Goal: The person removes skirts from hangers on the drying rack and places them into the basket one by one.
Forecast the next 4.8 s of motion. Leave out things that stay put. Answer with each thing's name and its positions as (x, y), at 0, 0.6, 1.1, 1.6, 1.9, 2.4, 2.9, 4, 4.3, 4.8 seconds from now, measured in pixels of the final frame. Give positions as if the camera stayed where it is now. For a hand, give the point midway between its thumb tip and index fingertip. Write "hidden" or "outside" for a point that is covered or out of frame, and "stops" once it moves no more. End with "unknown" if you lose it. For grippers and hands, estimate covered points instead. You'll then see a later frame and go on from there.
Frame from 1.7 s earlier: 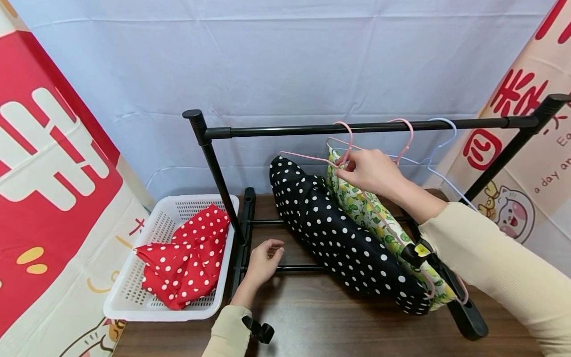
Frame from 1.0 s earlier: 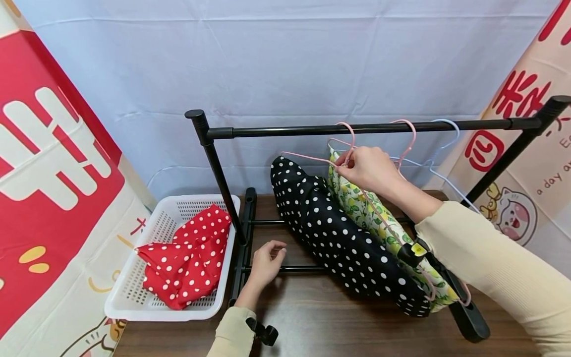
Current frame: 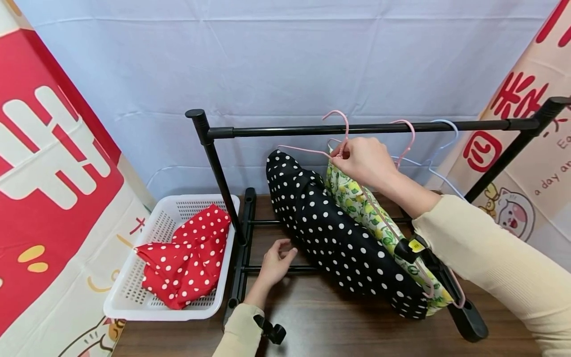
black polka-dot skirt: (336, 238) (333, 235) (328, 232) (327, 234) (326, 236) (324, 237) (321, 237) (313, 238) stops
pink wire hanger: (338, 157) (335, 155) (331, 154) (331, 153) (333, 155) (336, 155) (339, 154) (344, 158) (346, 159) (351, 156)
left hand: (299, 243) (300, 235) (297, 230) (296, 228) (295, 229) (290, 234) (288, 235) (276, 216) (272, 218) (265, 216)
right hand: (338, 158) (335, 156) (332, 156) (333, 154) (334, 156) (337, 155) (342, 155) (347, 160) (349, 162) (353, 161)

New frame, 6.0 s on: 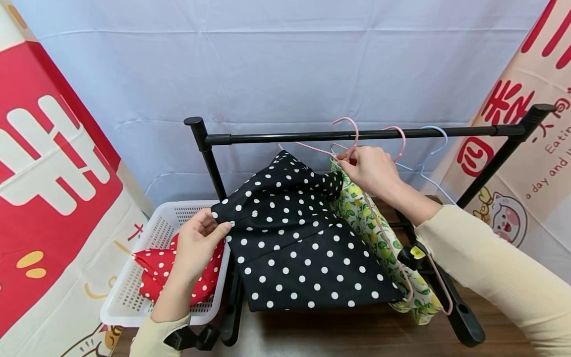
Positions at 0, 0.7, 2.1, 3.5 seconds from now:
black polka-dot skirt: (297, 241) (288, 235) (279, 226) hidden
left hand: (235, 219) (211, 217) (188, 203) unknown

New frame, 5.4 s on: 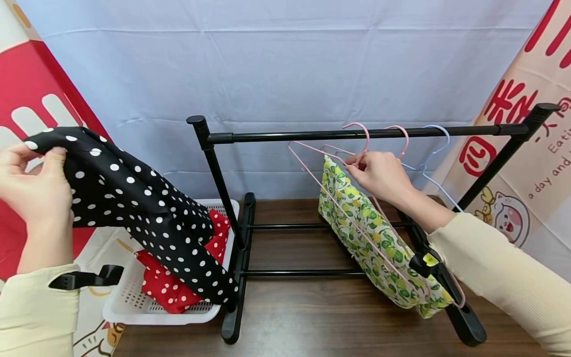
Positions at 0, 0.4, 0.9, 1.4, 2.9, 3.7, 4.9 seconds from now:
black polka-dot skirt: hidden (160, 213) (186, 221) (195, 238) stops
pink wire hanger: hidden (358, 164) (360, 163) (362, 164) (395, 168) (440, 171) (499, 187)

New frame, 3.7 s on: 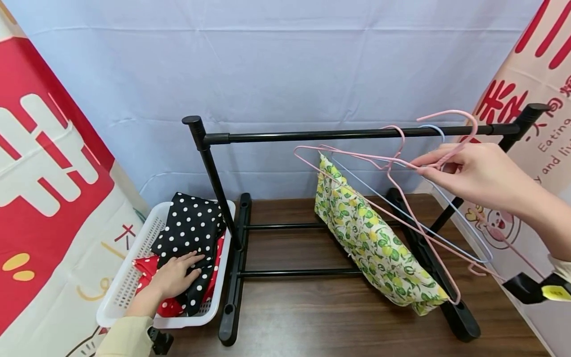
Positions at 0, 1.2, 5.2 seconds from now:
pink wire hanger: (434, 171) (492, 185) hidden
right hand: (421, 171) (476, 183) unknown

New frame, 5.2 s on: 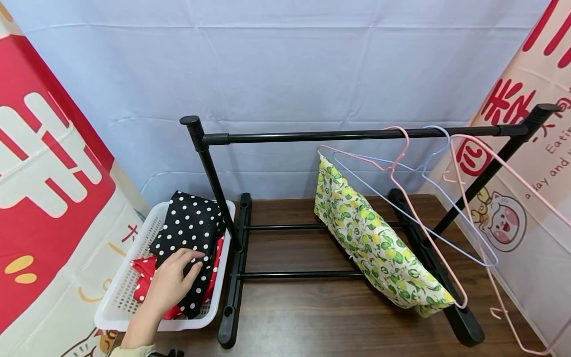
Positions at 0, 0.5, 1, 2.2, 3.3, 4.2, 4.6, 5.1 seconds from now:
pink wire hanger: hidden hidden (525, 218) (496, 190) (457, 167) (444, 169) stops
left hand: (209, 259) (209, 260) (209, 261) (208, 262) (212, 263) (215, 264) (222, 261) (231, 256)

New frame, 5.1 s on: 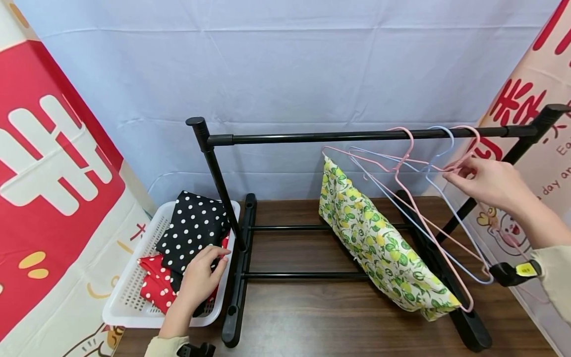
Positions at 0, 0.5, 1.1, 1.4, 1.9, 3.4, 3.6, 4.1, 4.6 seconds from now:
pink wire hanger: (396, 173) (396, 173) (396, 173) (396, 173) (396, 173) (395, 172) (395, 172) (391, 168) (381, 162)
lemon-print skirt: (378, 244) (378, 244) (378, 244) (378, 244) (378, 244) (377, 243) (377, 243) (373, 239) (365, 236)
left hand: (235, 256) (239, 252) (246, 247) (250, 244) (257, 241) (270, 242) (272, 241) (280, 237) (289, 235)
right hand: (455, 174) (470, 170) (453, 172) (432, 173) (406, 176) (394, 173) (394, 173) (391, 169) (381, 164)

